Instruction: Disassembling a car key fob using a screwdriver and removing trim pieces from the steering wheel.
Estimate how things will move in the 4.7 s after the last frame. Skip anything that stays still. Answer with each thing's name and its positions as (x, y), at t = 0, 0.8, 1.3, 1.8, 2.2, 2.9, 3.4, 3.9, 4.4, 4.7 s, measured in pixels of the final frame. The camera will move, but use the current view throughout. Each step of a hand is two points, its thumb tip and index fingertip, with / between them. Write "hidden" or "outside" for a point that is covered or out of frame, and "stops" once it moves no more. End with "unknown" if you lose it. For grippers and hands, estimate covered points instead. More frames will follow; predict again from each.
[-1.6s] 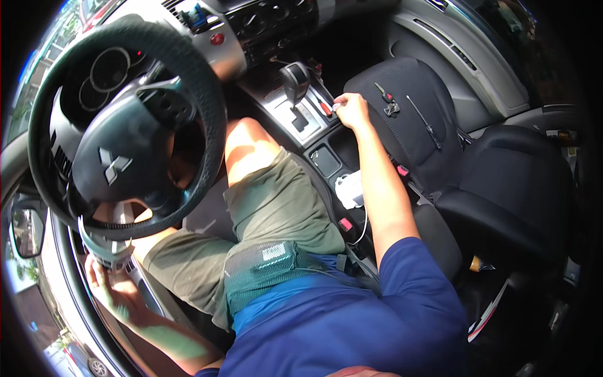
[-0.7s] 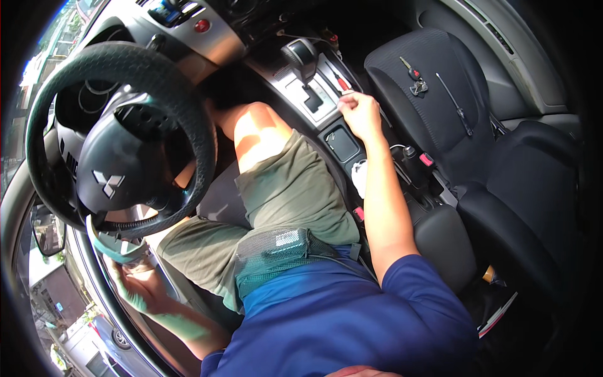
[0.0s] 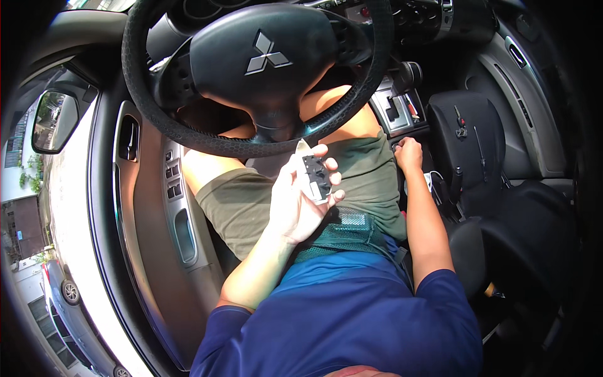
black and silver steering wheel switch trim piece: (314, 176) (321, 192) (332, 192) (339, 191) (338, 192) (340, 190) (336, 190) (329, 192) (328, 190) (339, 187)
left hand: (291, 154)/(322, 146) (314, 175)/(322, 156) (330, 180)/(334, 159) (333, 181)/(342, 157) (335, 181)/(341, 159) (323, 168)/(345, 158) (311, 166)/(341, 156) (305, 167)/(334, 158) (311, 166)/(332, 158) (340, 179)/(337, 155)
right hand: (397, 147)/(400, 143) (397, 157)/(397, 149) (400, 149)/(400, 143) (401, 151)/(403, 146) (400, 129)/(404, 128) (400, 146)/(404, 145) (407, 146)/(405, 145) (402, 145)/(403, 141) (405, 138)/(405, 136) (365, 157)/(361, 150)

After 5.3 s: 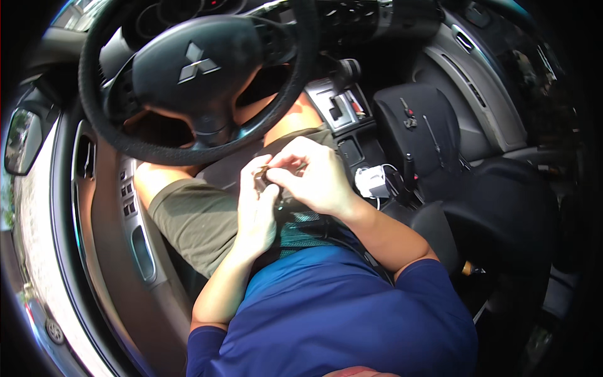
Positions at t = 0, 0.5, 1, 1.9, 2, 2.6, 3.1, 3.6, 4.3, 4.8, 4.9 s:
black and silver steering wheel switch trim piece: (267, 181) (272, 181) (284, 167) (286, 175) (284, 177) (277, 202) (254, 207) (254, 201) (233, 196) (234, 196) (242, 192)
red-handled screwdriver: (353, 102) (353, 102) (353, 102) (367, 99) (371, 98) (360, 184) (328, 212) (305, 210) (293, 182) (295, 174) (303, 169)
left hand: (274, 186)/(267, 156) (277, 182)/(281, 158) (281, 157)/(288, 147) (284, 154)/(291, 156) (281, 155)/(290, 158) (278, 190)/(277, 171) (259, 206)/(257, 188) (261, 201)/(258, 183) (240, 190)/(235, 178) (239, 191)/(231, 180) (251, 192)/(240, 180)
right hand: (273, 172)/(276, 163) (281, 176)/(284, 167) (356, 105)/(359, 110) (364, 102)/(366, 96) (371, 99)/(373, 94) (379, 209)/(407, 157) (341, 238)/(368, 206) (310, 234)/(328, 216) (295, 203)/(301, 179) (298, 187)/(301, 172) (308, 186)/(308, 170)

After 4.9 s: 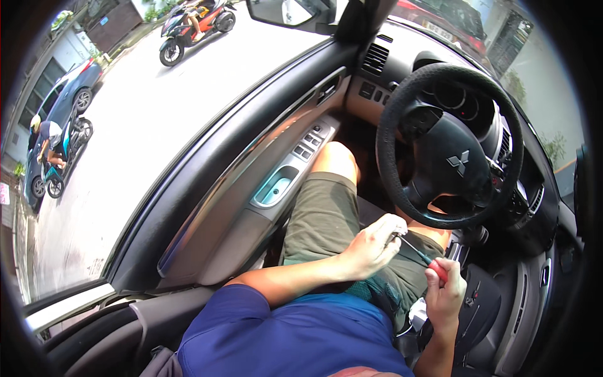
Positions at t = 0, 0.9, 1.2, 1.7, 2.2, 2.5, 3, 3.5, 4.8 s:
black and silver steering wheel switch trim piece: (392, 238) (382, 238) (382, 237) (387, 241) (384, 238) (389, 242) (391, 245) (378, 242) (377, 245)
red-handled screwdriver: (427, 260) (419, 261) (420, 261) (422, 263) (416, 262) (419, 266) (415, 268) (404, 266) (423, 270)
left hand: (396, 243)/(400, 231) (385, 242)/(396, 231) (385, 241)/(395, 230) (389, 245)/(400, 234) (387, 241)/(396, 232) (391, 244)/(401, 235) (391, 244)/(400, 234) (377, 245)/(391, 237) (385, 242)/(391, 229)
right hand: (425, 272)/(436, 263) (419, 269)/(430, 263) (419, 267)/(429, 264) (423, 270)/(433, 266) (416, 272)/(425, 269) (417, 275)/(427, 269) (411, 273)/(421, 265) (412, 263)/(398, 273) (423, 270)/(426, 269)

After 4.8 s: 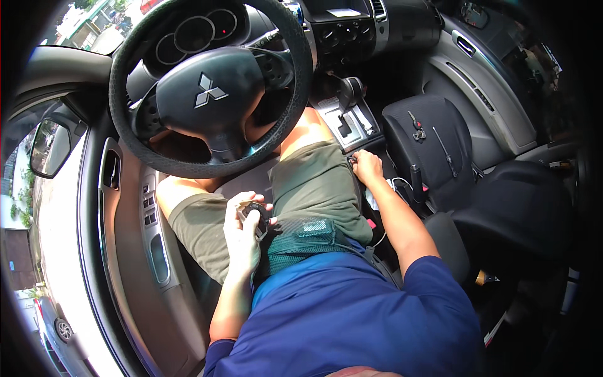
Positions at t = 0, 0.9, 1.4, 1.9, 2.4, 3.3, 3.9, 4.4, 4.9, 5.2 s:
black and silver steering wheel switch trim piece: (254, 218) (252, 208) (250, 207) (262, 202) (248, 211) (251, 209) (244, 209) (233, 210) stops
red-handled screwdriver: (352, 160) (369, 152) (367, 156) (373, 144) (305, 174) (275, 211) (275, 185) (265, 212) stops
left hand: (255, 209)/(251, 193) (248, 207)/(239, 182) (246, 208)/(239, 186) (260, 207)/(244, 191) (264, 215)/(233, 212) (279, 225)/(255, 206) (246, 210)/(239, 195) (234, 216)/(225, 206) (234, 215)/(227, 202) (237, 211)/(231, 203)
right hand: (352, 160)/(354, 157) (368, 163)/(370, 158) (366, 166)/(372, 159) (364, 155)/(367, 157) (280, 194)/(277, 180) (263, 194)/(257, 182) (286, 192)/(262, 176) (283, 213)/(264, 206) (284, 214)/(262, 209) (287, 215)/(263, 212)

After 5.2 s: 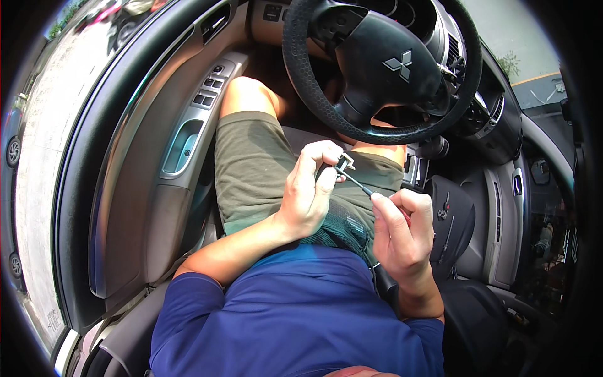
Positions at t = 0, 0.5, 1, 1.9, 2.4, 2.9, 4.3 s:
black and silver steering wheel switch trim piece: (337, 165) (324, 163) (322, 164) (320, 162) (325, 166) (328, 169) (320, 163)
red-handled screwdriver: (368, 192) (372, 196) (368, 198) (358, 198) (361, 202) (359, 199) (357, 194)
left hand: (334, 168)/(336, 158) (329, 166)/(327, 148) (328, 169)/(323, 147) (322, 162)/(320, 137) (328, 168)/(330, 144) (335, 173)/(337, 152) (323, 166)/(325, 141)
right hand: (381, 207)/(380, 193) (373, 208)/(381, 193) (373, 205)/(380, 194) (354, 205)/(360, 198) (356, 200)/(368, 191) (354, 202)/(361, 198) (359, 205)/(363, 203)

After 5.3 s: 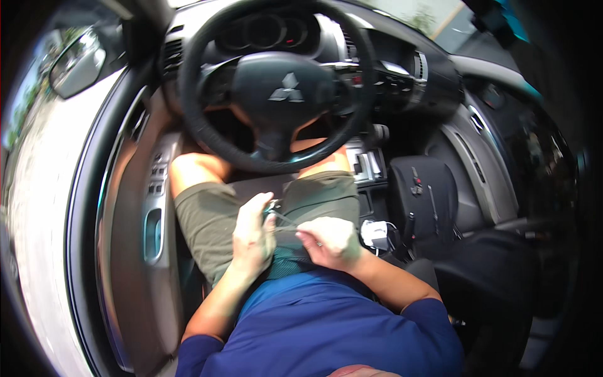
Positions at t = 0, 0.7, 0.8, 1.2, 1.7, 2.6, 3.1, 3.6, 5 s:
black and silver steering wheel switch trim piece: (269, 210) (260, 209) (257, 209) (260, 212) (262, 209) (263, 211) (264, 213) (274, 214) (266, 211)
red-handled screwdriver: (298, 228) (285, 226) (282, 223) (286, 227) (304, 228) (303, 228) (301, 225) (302, 230) (300, 222)
left hand: (270, 215)/(269, 196) (256, 209)/(263, 204) (255, 210)/(262, 207) (257, 215)/(265, 210) (266, 209)/(258, 188) (266, 212)/(259, 190) (269, 213)/(265, 194) (278, 217)/(273, 196) (270, 212)/(267, 199)
right hand: (302, 232)/(302, 228) (290, 221)/(288, 224) (286, 222)/(285, 219) (290, 220)/(288, 220) (299, 234)/(302, 219) (305, 236)/(303, 223) (303, 230)/(301, 220) (302, 229)/(297, 224) (309, 228)/(305, 224)

